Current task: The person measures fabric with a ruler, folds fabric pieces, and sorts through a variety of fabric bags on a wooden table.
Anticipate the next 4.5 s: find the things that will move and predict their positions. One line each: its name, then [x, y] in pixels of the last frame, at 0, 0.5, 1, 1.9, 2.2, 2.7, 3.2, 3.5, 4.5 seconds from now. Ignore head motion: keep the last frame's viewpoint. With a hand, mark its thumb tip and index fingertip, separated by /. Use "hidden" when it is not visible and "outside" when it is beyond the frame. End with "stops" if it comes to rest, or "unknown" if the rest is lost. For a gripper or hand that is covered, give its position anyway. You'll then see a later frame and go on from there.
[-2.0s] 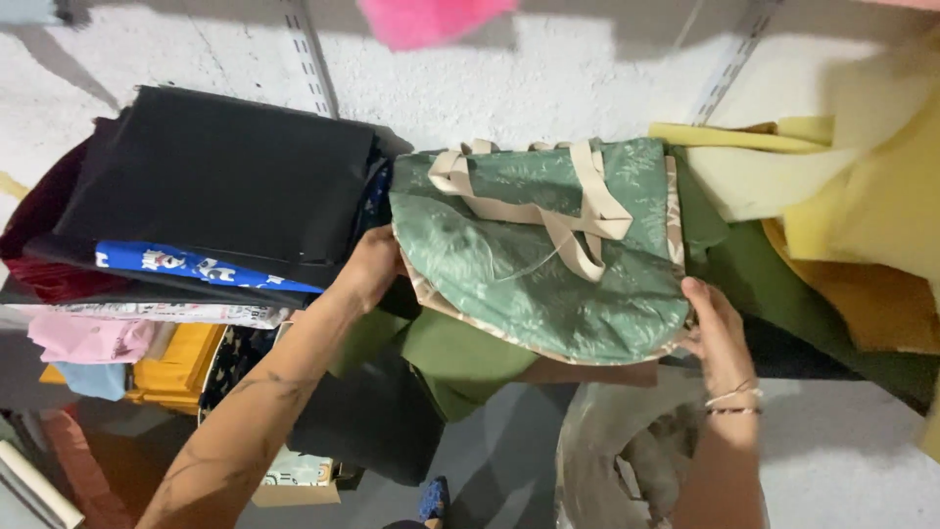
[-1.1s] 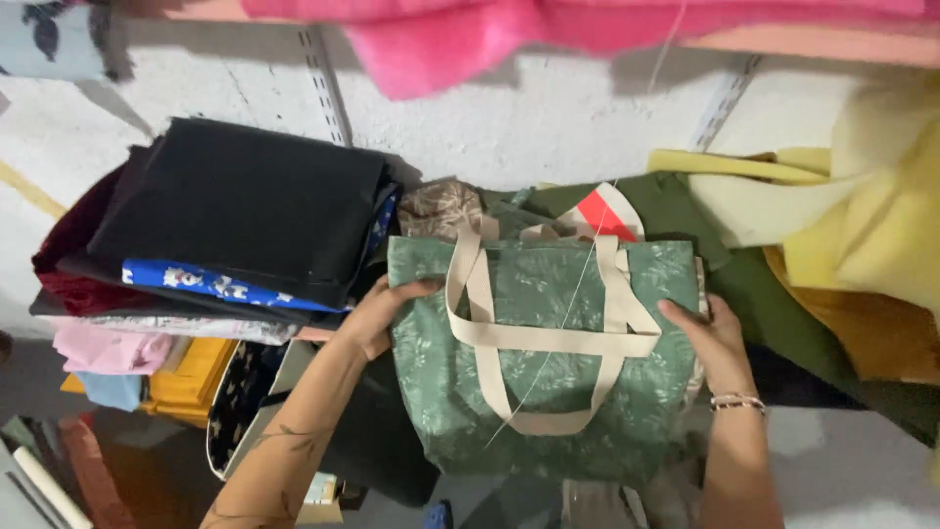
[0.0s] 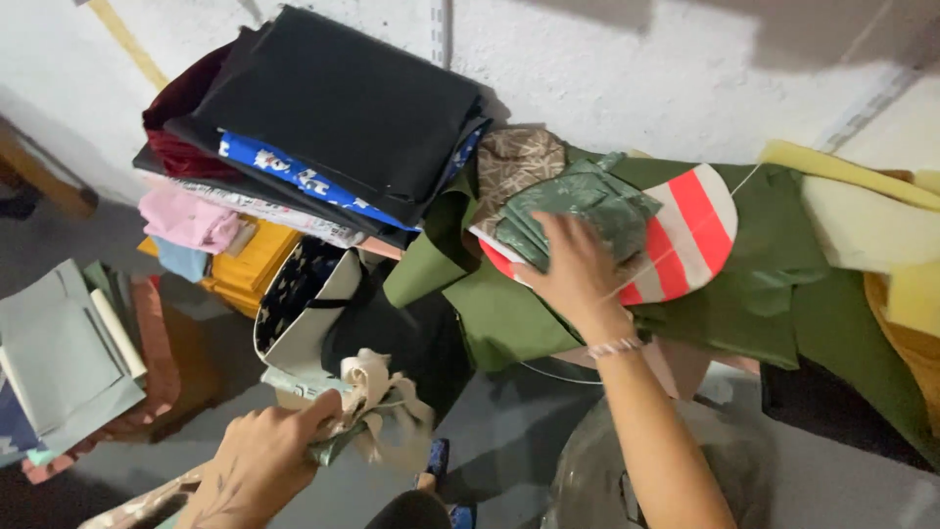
green leaf-print tote bag: [332, 441] [331, 475] [169, 486] [191, 461] [190, 483] [182, 515] outside [203, 494] [194, 461]
beige bamboo-print tote bag: [147, 504] [152, 523] [184, 458] [217, 435] [208, 452] [202, 471] [217, 499] [235, 448] [232, 426]
bunch of green leaf-print pouches: [580, 213] [581, 199] [589, 166] [577, 180] [583, 179] [622, 127] [559, 171] [565, 154] [349, 342]
flat beige pouch with white zipper: [499, 247] [523, 247] [577, 181] [599, 258] [598, 256] [600, 139] [538, 238] [503, 167] [398, 409]
small rounded beige pouch: [519, 165] [519, 165] [519, 165] [519, 165] [519, 165] [519, 165] [501, 157] [503, 146] hidden
medium beige bamboo-print pouch: hidden hidden [470, 170] [470, 170] [470, 170] [524, 221] hidden hidden hidden
left hand: [288, 457]/[325, 420] [304, 466]/[305, 452] [276, 461]/[320, 443] [304, 445]/[335, 434] [307, 445]/[342, 427] [311, 464]/[332, 453] [301, 497]/[348, 481] [329, 460]/[384, 442] [358, 419]/[372, 430]
right hand: [515, 265]/[534, 214] [509, 253]/[508, 215] [591, 213]/[581, 206] [524, 210]/[508, 177] [529, 199]/[520, 188] [630, 161]/[624, 124] [487, 216]/[509, 169] [550, 185]/[528, 166] [421, 432]/[394, 387]

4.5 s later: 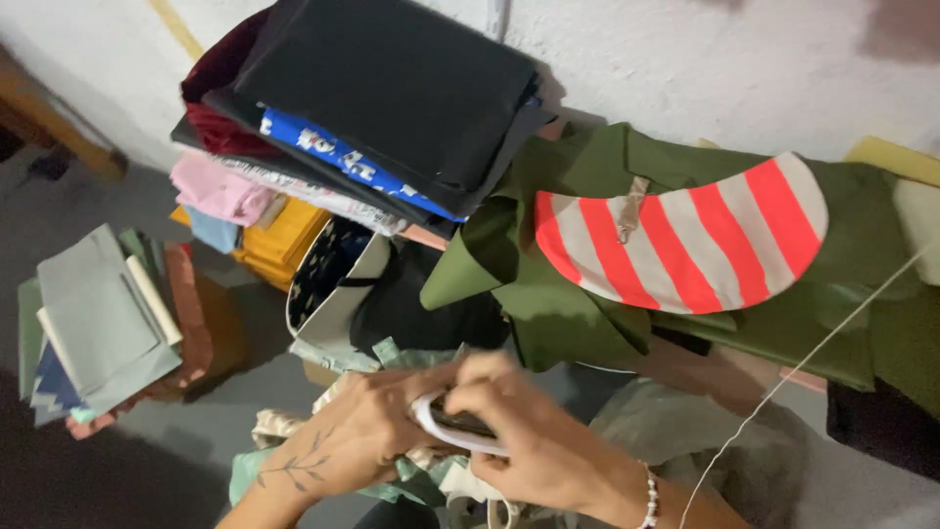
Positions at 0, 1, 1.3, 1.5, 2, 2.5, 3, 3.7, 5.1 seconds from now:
green leaf-print tote bag: [250, 475] outside outside outside outside outside stops
beige bamboo-print tote bag: [279, 426] outside outside outside outside outside outside outside outside
bunch of green leaf-print pouches: [419, 367] outside outside outside outside outside outside outside outside
flat beige pouch with white zipper: [455, 426] outside outside outside hidden outside outside outside outside
small beige fabric tab: [633, 209] [264, 301] [200, 317] [110, 321] outside outside outside outside hidden
left hand: [411, 431]/[428, 446] outside outside outside unknown
right hand: [479, 451]/[456, 407] [417, 248]/[430, 261] [217, 335]/[207, 328] [140, 341]/[124, 333] outside outside outside outside outside

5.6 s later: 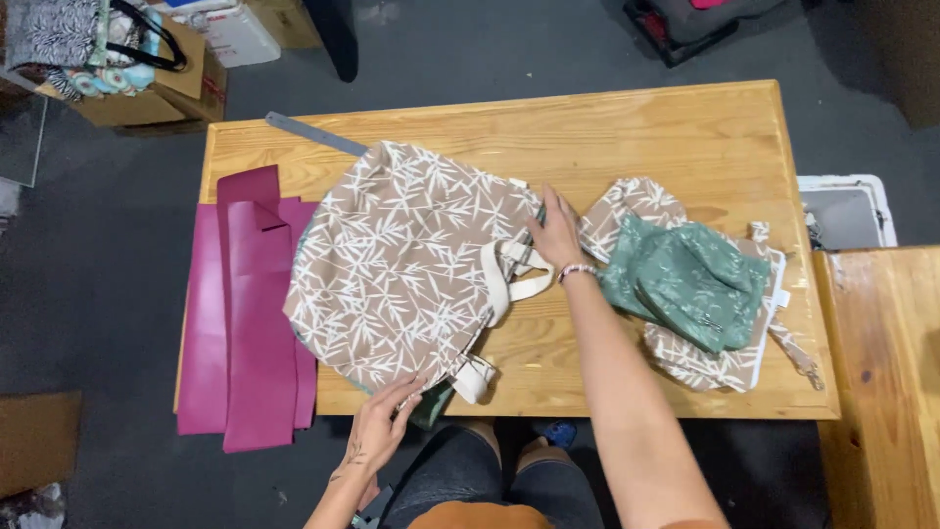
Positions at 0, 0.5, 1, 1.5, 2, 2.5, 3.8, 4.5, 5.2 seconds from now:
beige bamboo-print tote bag: [411, 264] [441, 235] [441, 324] [449, 322] [465, 319] [468, 315] [457, 334] [456, 309] [441, 277]
left hand: [415, 399]/[423, 380] [240, 328]/[255, 313] [190, 310]/[188, 295] [485, 122]/[495, 94] [486, 278]/[472, 253] [414, 298]/[406, 301] [496, 215]/[501, 200] [541, 440]/[548, 419] [535, 427]/[532, 423]
right hand: [530, 217]/[544, 186] [562, 179]/[574, 136] [677, 281]/[667, 256] [574, 435]/[604, 452] [556, 323]/[581, 275] [732, 306]/[744, 306] [517, 242]/[514, 218] [551, 402]/[550, 396] [514, 410]/[516, 398]

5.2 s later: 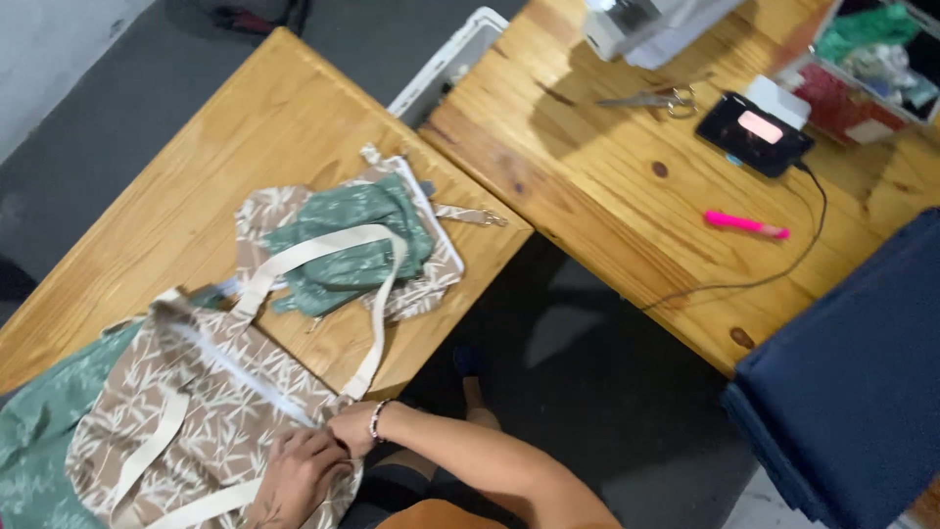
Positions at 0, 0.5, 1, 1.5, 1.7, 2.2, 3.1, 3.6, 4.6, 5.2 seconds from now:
beige bamboo-print tote bag: [198, 419] [231, 399] [223, 409] [225, 409] [225, 408] [222, 412] [188, 455] [165, 472] stops
left hand: [349, 466]/[348, 464] [351, 465]/[349, 458] [345, 457]/[346, 449] [348, 444]/[349, 437] [352, 447]/[349, 436] [362, 455]/[343, 506] [366, 465]/[371, 469] [355, 463]/[360, 464] [372, 459]/[378, 464] [373, 453]/[380, 459]
right hand: [341, 462]/[345, 444] [337, 455]/[333, 438] [339, 447]/[342, 445] [341, 440]/[343, 430] [343, 438]/[345, 430] [351, 438]/[341, 429] [375, 442]/[363, 449] [358, 457]/[359, 447] [368, 458]/[371, 445] [382, 432]/[376, 435]

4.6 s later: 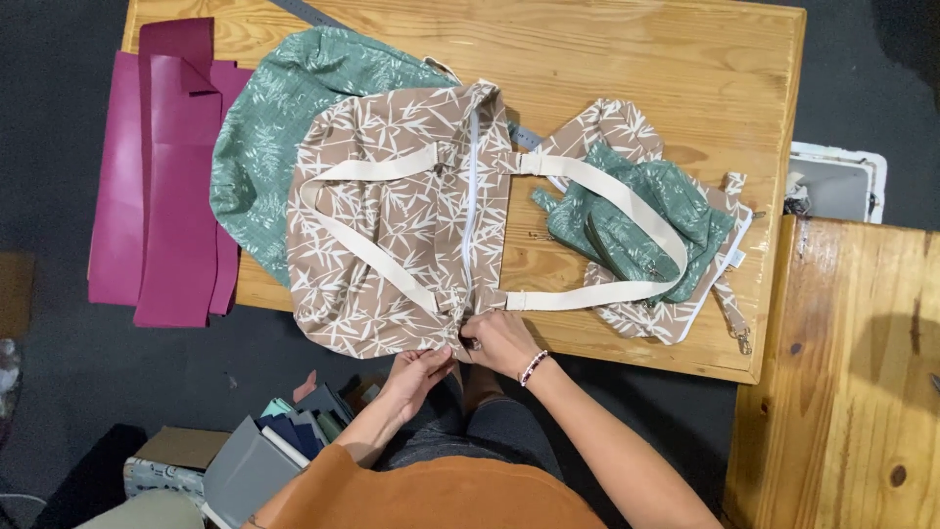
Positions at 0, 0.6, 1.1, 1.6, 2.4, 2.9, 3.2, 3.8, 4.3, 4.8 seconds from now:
beige bamboo-print tote bag: [399, 220] [401, 223] [401, 242] [397, 233] [425, 220] stops
bunch of green leaf-print pouches: [639, 220] [639, 220] [639, 220] [632, 213] [630, 223] [637, 236] [626, 239] [637, 233] [654, 249] [628, 239]
left hand: [451, 347]/[447, 353] [464, 350]/[457, 356] [450, 375]/[442, 376] [469, 354]/[458, 367] [598, 208]/[603, 194] [671, 202]/[688, 194] [653, 229]/[685, 203] [602, 261]/[625, 262] [633, 220]/[630, 201] [644, 228]/[647, 210]
right hand: [461, 351]/[472, 346] [479, 343]/[472, 339] [504, 162]/[504, 159] [681, 225]/[704, 214] [692, 263]/[719, 253] [685, 259]/[710, 249] [725, 266]/[723, 259] [696, 261]/[698, 258] [728, 279]/[712, 270] [715, 269]/[714, 265]

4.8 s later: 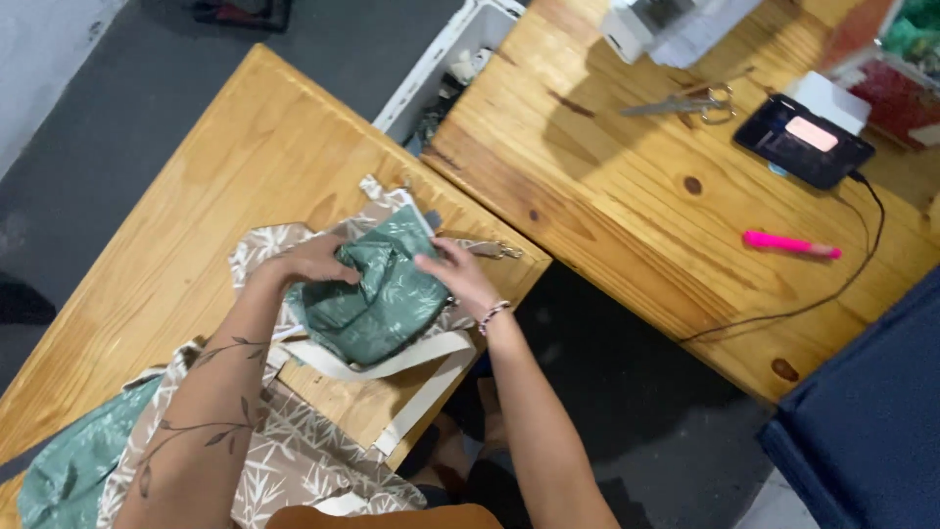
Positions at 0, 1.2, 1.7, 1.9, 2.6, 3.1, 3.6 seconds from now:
bunch of green leaf-print pouches: [374, 291] [350, 300] [254, 328] [233, 331] [138, 325] [122, 415] [145, 385]
flat beige pouch with white zipper: [394, 210] [394, 210] [389, 271] [374, 285] [405, 281] [356, 226] [366, 228]
small rounded beige pouch: [267, 250] [267, 250] [267, 250] [267, 250] [267, 250] [267, 250] [286, 290]
left hand: [362, 282]/[361, 258] [335, 312]/[332, 306] [226, 356]/[228, 351] [208, 361]/[200, 365] [103, 347]/[74, 318] [66, 460]/[55, 426] [86, 411]/[76, 384]
right hand: [415, 258]/[428, 240] [419, 253]/[420, 240] [378, 265]/[411, 216] [374, 270]/[382, 258] [391, 282]/[405, 230] [325, 229]/[339, 166] [280, 288]/[280, 248]

